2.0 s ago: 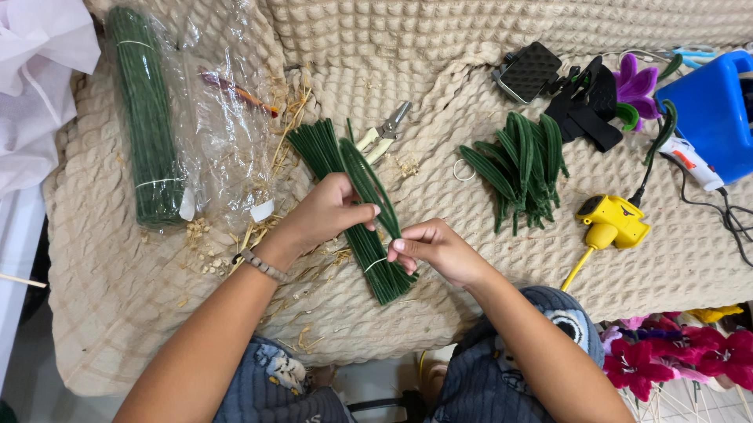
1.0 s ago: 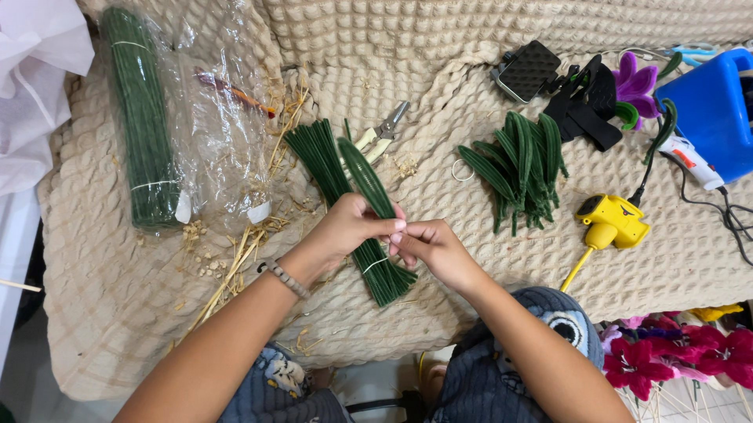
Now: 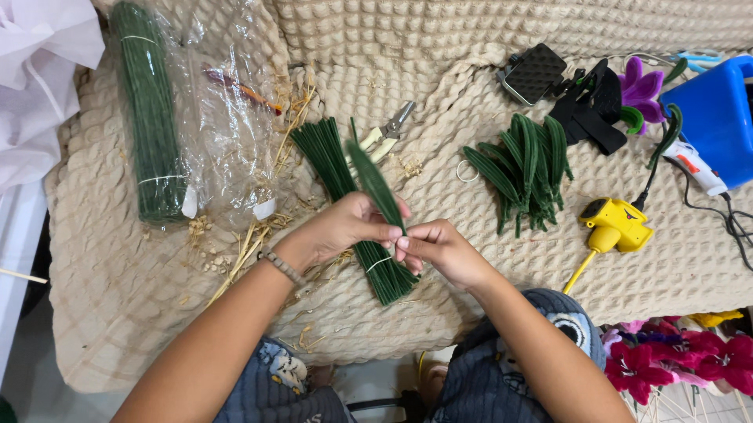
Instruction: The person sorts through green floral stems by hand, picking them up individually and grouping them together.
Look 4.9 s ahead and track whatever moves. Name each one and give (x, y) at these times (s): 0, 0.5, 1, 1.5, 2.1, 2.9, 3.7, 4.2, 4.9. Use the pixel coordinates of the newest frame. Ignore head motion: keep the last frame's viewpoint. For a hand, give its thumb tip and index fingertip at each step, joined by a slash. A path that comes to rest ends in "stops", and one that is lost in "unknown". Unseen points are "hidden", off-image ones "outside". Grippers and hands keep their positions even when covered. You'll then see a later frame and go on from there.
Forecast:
green pipe-cleaner leaf: (375, 186) (364, 211) (357, 200) (367, 203) (360, 202) (360, 187) (371, 171) (371, 167) (356, 188)
left hand: (400, 236)/(410, 218) (335, 183)/(340, 173) (400, 245)/(401, 234) (326, 175)/(323, 166) (344, 174)/(343, 171) (363, 191)/(363, 181) (399, 205)/(395, 203) (387, 187)/(383, 176) (349, 159)/(340, 143)
right hand: (396, 240)/(397, 261) (398, 257)/(399, 275) (397, 251)/(403, 272) (405, 243)/(408, 267) (397, 232)/(398, 253) (398, 225)/(404, 247) (394, 220)/(395, 239) (387, 219)/(392, 238) (373, 229)/(382, 248)

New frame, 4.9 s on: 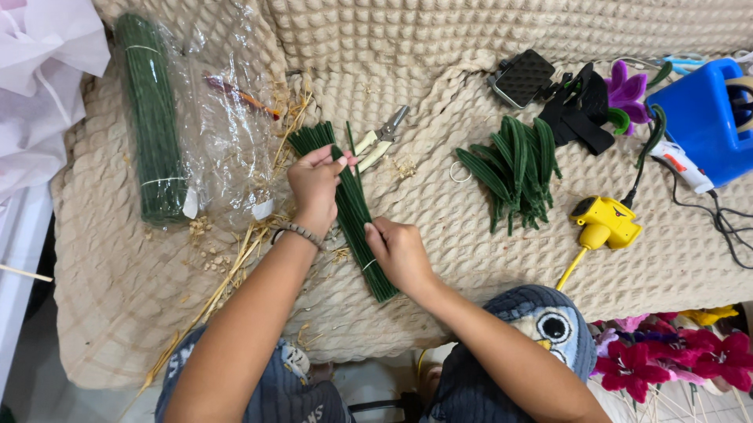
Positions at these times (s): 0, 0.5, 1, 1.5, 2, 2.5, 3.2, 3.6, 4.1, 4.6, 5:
green pipe-cleaner leaf: (352, 188) (360, 179) (362, 177) (355, 190) (356, 188) (357, 188) (356, 184) (354, 172) (347, 174) (336, 168) (345, 169)
left hand: (344, 160)/(335, 146) (309, 143)/(320, 143) (375, 180)/(370, 164) (335, 150)/(326, 135) (331, 156)/(335, 155) (328, 164)/(329, 148) (365, 171)/(368, 167) (391, 200)/(388, 198) (398, 200)/(396, 198) stops
right hand: (368, 227)/(377, 246) (383, 227)/(381, 244) (381, 222)/(381, 240) (378, 223)/(379, 243) (386, 222)/(386, 237) (388, 224)/(390, 225) (391, 216)/(396, 216) (390, 209)/(395, 200) (397, 204)/(401, 199) (400, 202)/(400, 199) (403, 202)/(401, 206)

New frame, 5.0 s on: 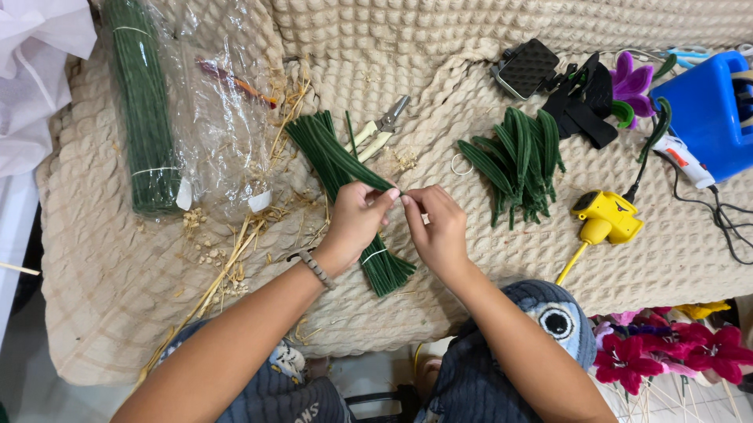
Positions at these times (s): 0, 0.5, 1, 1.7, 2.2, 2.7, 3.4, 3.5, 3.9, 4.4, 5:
green pipe-cleaner leaf: (346, 160) (341, 162) (338, 163) (339, 166) (350, 164) (355, 166) (337, 156) (343, 160) (360, 175) (359, 165) (351, 168)
left hand: (397, 192)/(399, 189) (394, 191)/(392, 190) (388, 192)/(387, 193) (383, 196)/(387, 194) (388, 196)/(393, 199) (391, 199)/(394, 203) (384, 189)/(381, 190) (387, 194)/(383, 193) (407, 217)/(404, 212) (384, 183)/(387, 170) (334, 144)/(340, 125)
right hand: (406, 195)/(404, 199) (396, 201)/(398, 188) (396, 199)/(392, 193) (391, 203)/(388, 210) (401, 202)/(392, 216) (396, 203)/(392, 221) (455, 261)/(448, 269) (445, 245)/(439, 263) (397, 202)/(391, 230) (400, 199)/(399, 232) (390, 201)/(391, 234)

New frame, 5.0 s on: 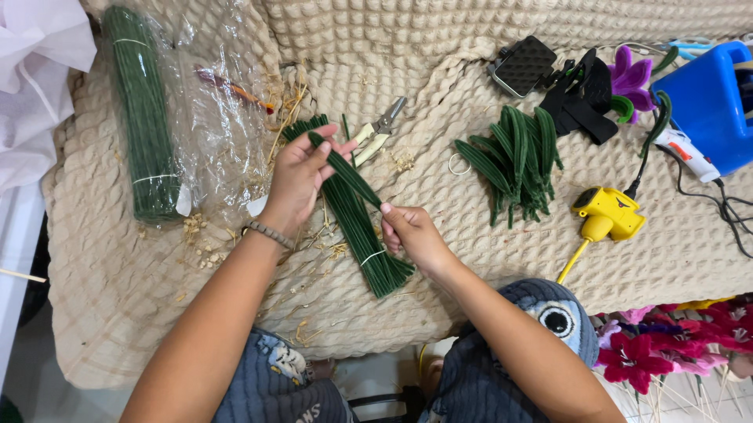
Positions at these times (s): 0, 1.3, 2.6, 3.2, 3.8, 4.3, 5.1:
single green pipe-cleaner stem: (346, 129) (346, 129) (349, 188) (335, 167) (326, 151) (335, 169) (335, 153)
left hand: (329, 147)/(334, 128) (346, 184)/(349, 183) (347, 200)/(351, 192) (343, 182)/(341, 184) (351, 177)/(349, 173) (344, 177)/(342, 177) (329, 149)/(341, 148)
right hand: (385, 202)/(387, 235) (368, 231)/(378, 226) (381, 218)/(374, 218) (364, 224)/(361, 220) (364, 225)/(362, 222) (365, 224)/(362, 220) (359, 231)/(364, 202)

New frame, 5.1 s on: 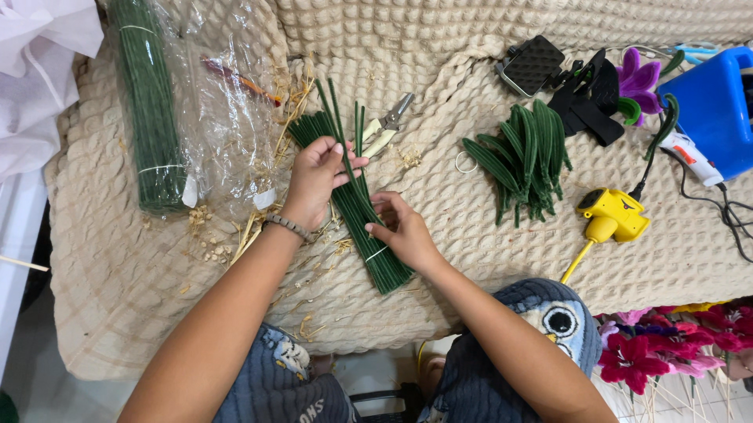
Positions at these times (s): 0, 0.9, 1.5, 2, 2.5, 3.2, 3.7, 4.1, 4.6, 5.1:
pair of green pipe-cleaner stems: (348, 165) (367, 242) (393, 258) (390, 261) (386, 234) (380, 244) (444, 196) (413, 195) (410, 200) (396, 197)
left hand: (338, 145)/(351, 144) (344, 157)/(355, 162) (418, 213)/(419, 209) (417, 224)/(417, 220) (375, 173)/(384, 175) (375, 175)/(386, 183) (325, 153)/(336, 150) (403, 206)/(406, 200) (404, 213)/(403, 213) (390, 203)/(395, 206)
right hand: (365, 228)/(371, 200) (410, 200)/(401, 191) (421, 186)/(402, 181) (413, 188)/(400, 202) (398, 207)/(388, 196) (377, 233)/(366, 232) (429, 197)/(421, 192) (410, 193)/(404, 196) (403, 197)/(398, 200) (399, 202)/(398, 198)

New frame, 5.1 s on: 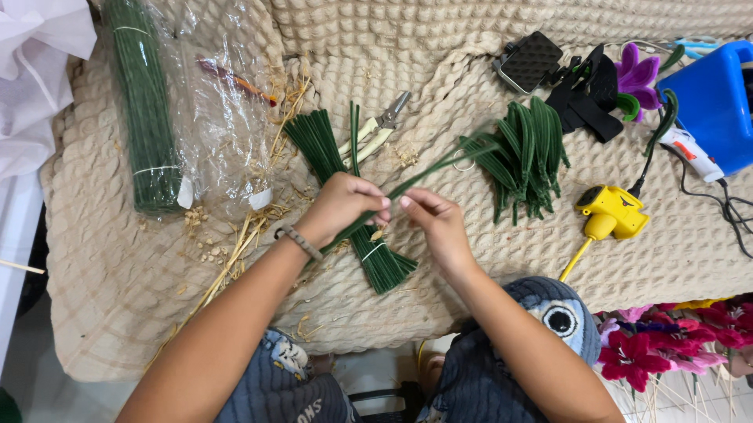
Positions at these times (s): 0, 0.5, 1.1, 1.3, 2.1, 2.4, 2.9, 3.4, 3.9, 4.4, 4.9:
pair of green pipe-cleaner stems: (393, 196) (386, 217) (383, 225) (384, 225) (404, 217) (393, 227) (410, 232) (395, 232) (399, 221) (394, 230) (406, 231)
left hand: (386, 202)/(392, 205) (379, 217)/(380, 223) (380, 224)/(381, 231) (381, 224)/(382, 231) (399, 223)/(394, 220) (389, 231)/(392, 227) (401, 233)/(397, 237) (390, 231)/(390, 230) (401, 214)/(399, 214) (395, 202)/(399, 200) (406, 175)/(405, 173)
right hand: (395, 201)/(395, 197) (388, 217)/(386, 215) (385, 222)/(386, 224) (384, 223)/(386, 220) (411, 218)/(405, 223) (396, 224)/(391, 228) (407, 227)/(409, 233) (400, 230)/(399, 236) (410, 209)/(403, 213) (408, 204)/(400, 199) (406, 195)/(399, 196)

